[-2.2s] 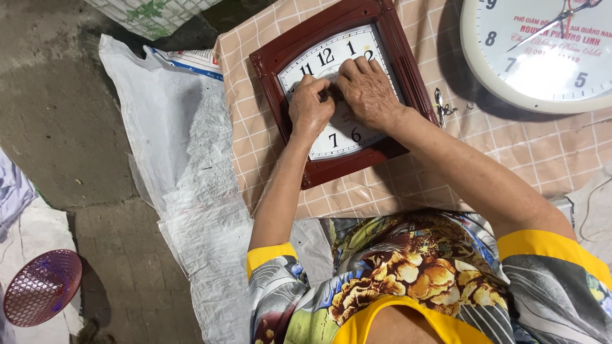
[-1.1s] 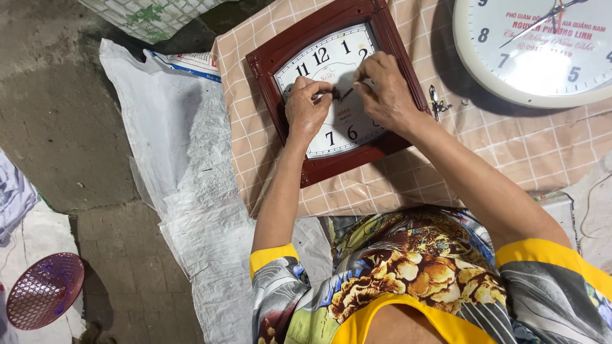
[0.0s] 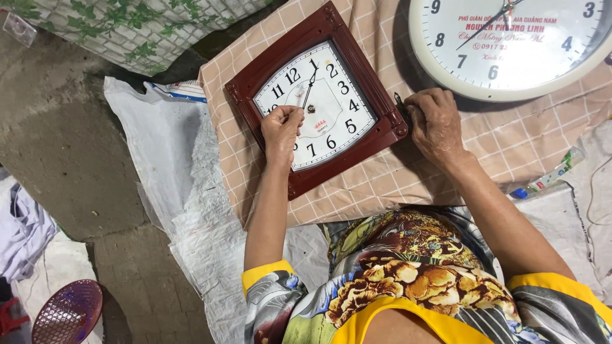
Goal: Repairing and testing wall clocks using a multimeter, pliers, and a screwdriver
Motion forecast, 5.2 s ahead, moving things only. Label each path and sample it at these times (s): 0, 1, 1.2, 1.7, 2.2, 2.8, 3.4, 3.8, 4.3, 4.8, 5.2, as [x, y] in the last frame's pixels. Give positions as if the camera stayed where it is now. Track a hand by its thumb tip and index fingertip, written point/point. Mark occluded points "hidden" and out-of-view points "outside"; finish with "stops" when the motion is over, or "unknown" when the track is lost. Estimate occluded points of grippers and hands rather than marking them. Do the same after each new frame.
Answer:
square dark red wall clock: [314, 105] [314, 105] [314, 105] [314, 105] [314, 105] [314, 105] [309, 108] [328, 100] [345, 108] [346, 115] [340, 118]
black clock minute hand: [310, 88] [420, 134] [437, 116] [433, 104] hidden hidden hidden hidden hidden hidden hidden
left hand: [302, 110]/[300, 111] [394, 139]/[393, 138] [403, 129]/[400, 120] [364, 164]/[355, 142] [307, 121]/[307, 109] [304, 118]/[306, 112] [277, 151]/[243, 142] [289, 162]/[245, 144] [233, 156]/[253, 132] [237, 169]/[249, 138] [244, 190]/[249, 151]
right hand: [408, 105]/[407, 102] [435, 130]/[432, 132] [456, 121]/[457, 118] [431, 114]/[438, 104] [417, 114]/[413, 105] [414, 118]/[410, 102] [386, 130]/[392, 108] [410, 136]/[416, 114] [431, 143]/[432, 124] [430, 150]/[431, 131] [423, 153]/[424, 131]

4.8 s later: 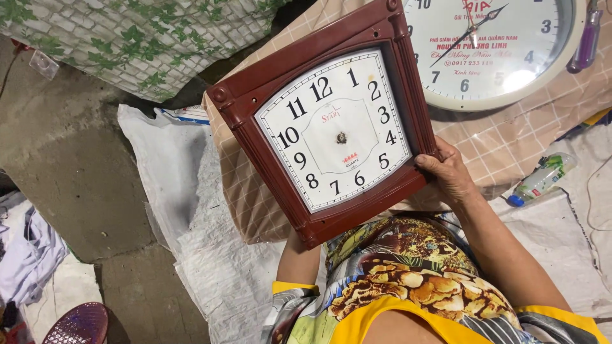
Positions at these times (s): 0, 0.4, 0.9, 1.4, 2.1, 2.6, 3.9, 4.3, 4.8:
square dark red wall clock: [335, 129] [329, 131] [257, 165] [213, 189] [245, 179] [270, 172] [316, 140] [294, 140] [293, 142]
small red battery: hidden hidden [370, 132] [377, 139] [402, 126] [403, 122] hidden [393, 131] [393, 131]
left hand: [237, 180]/[247, 152] [242, 199]/[247, 163] [232, 225]/[221, 196] [208, 242]/[189, 217] [235, 236]/[218, 210] [252, 226]/[241, 195] [284, 212]/[275, 185] [269, 165]/[243, 161] [359, 159]/[347, 140]
right hand: [412, 158]/[412, 140] [405, 160]/[405, 140] [378, 155]/[366, 143] [376, 172]/[367, 157] [357, 160]/[352, 138] [368, 143]/[360, 138] [389, 142]/[390, 130] [520, 152]/[533, 145] [511, 168]/[518, 157]

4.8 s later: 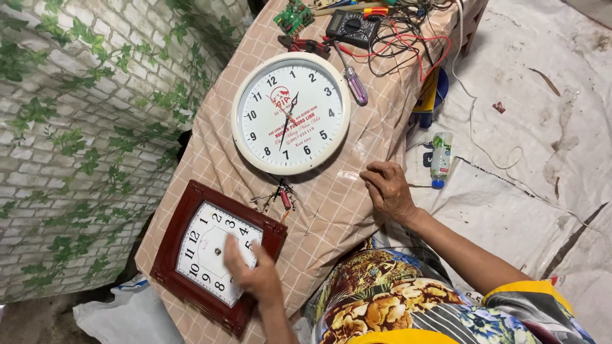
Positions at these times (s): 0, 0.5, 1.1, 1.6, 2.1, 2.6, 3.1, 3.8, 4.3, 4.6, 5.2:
square dark red wall clock: [218, 253] [218, 253] [218, 253] [218, 253] [218, 253] [218, 253] [218, 253] [218, 253] [214, 249] [208, 251] [207, 248]
left hand: [253, 242]/[232, 235] [355, 184]/[352, 172] [353, 180]/[349, 168] [352, 179]/[348, 167] [351, 176]/[347, 165] [350, 176]/[346, 165] [350, 177]/[344, 165] [347, 185]/[342, 169] [284, 238]/[268, 217] [283, 240]/[264, 223] [217, 249]/[215, 249]
right hand: [365, 181]/[363, 171] [382, 144]/[381, 138] [385, 64]/[386, 52] [360, 51]/[363, 32] [344, 39]/[350, 3] [343, 37]/[348, 3] [347, 45]/[352, 26] [350, 99]/[350, 90] [343, 147]/[350, 125] [337, 160]/[339, 138] [306, 192]/[301, 185]

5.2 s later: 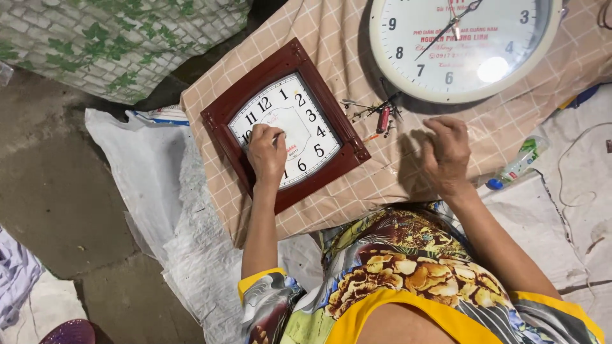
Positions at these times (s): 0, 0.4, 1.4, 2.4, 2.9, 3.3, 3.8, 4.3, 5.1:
square dark red wall clock: [282, 129] [282, 129] [282, 129] [282, 129] [277, 133] [269, 135] [271, 137] stops
thin metal pin: hidden hidden hidden hidden hidden hidden hidden [383, 148] [405, 150]
left hand: [284, 136]/[282, 135] [277, 136]/[276, 134] [361, 116]/[363, 110] [380, 146]/[379, 145] [324, 183]/[320, 158] [297, 195]/[301, 171] [303, 199]/[308, 177] [384, 156]/[384, 145] [406, 153]/[399, 148]
right hand: [421, 130]/[424, 120] [392, 136]/[387, 126] [402, 132]/[401, 119] [383, 148]/[382, 143] [388, 139]/[389, 135] [358, 157]/[354, 147] [381, 135]/[381, 133] [383, 149]/[385, 145] [412, 155]/[408, 155]

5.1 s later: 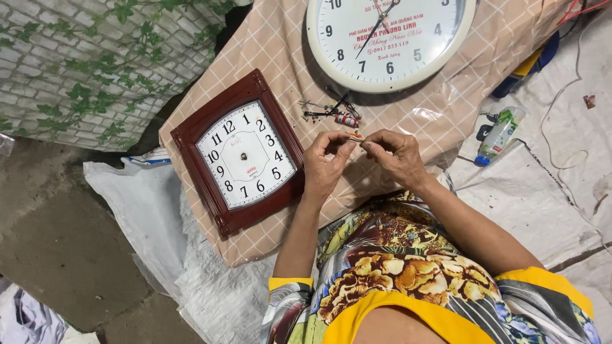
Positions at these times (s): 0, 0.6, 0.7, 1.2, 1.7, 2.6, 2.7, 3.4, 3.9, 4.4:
small red battery: [346, 120] [346, 120] [346, 120] [338, 120] [331, 119] [331, 127] [331, 128] [326, 125] hidden hidden
thin metal pin: [356, 140] [362, 144] [372, 131] hidden hidden hidden hidden hidden hidden hidden
left hand: [355, 141]/[348, 138] [353, 142]/[352, 140] [348, 138]/[343, 117] [347, 131]/[347, 112] [357, 145]/[357, 125] [342, 133]/[334, 106] [340, 136]/[322, 104] [336, 145]/[314, 111] [340, 161]/[332, 132] [325, 148]/[324, 144]
right hand: [365, 143]/[362, 144] [376, 145]/[374, 142] [383, 134]/[381, 130] [373, 135]/[374, 129] [399, 111]/[402, 103] [345, 139]/[345, 125] [346, 139]/[346, 126] [338, 126]/[335, 118] [354, 154]/[343, 133] [349, 154]/[344, 147]

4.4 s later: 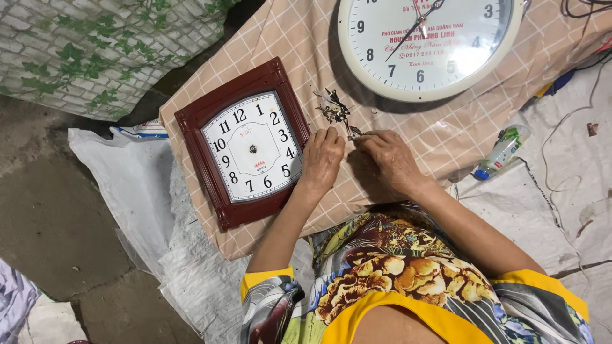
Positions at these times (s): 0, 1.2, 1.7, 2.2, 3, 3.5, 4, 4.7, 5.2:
left hand: [338, 148]/[338, 145] [350, 156]/[353, 137] [359, 140]/[361, 123] [388, 139]/[385, 136] [346, 115]/[343, 115] [364, 55]/[346, 37] [367, 52]/[347, 38] [366, 46]/[344, 38] [373, 54]/[342, 47]
right hand: [365, 159]/[361, 152] [359, 149]/[361, 136] [393, 150]/[390, 141] [384, 141]/[386, 132] [500, 72]/[512, 60] [498, 44]/[522, 20] [482, 68]/[509, 49] [480, 67]/[493, 57] [489, 67]/[498, 57]

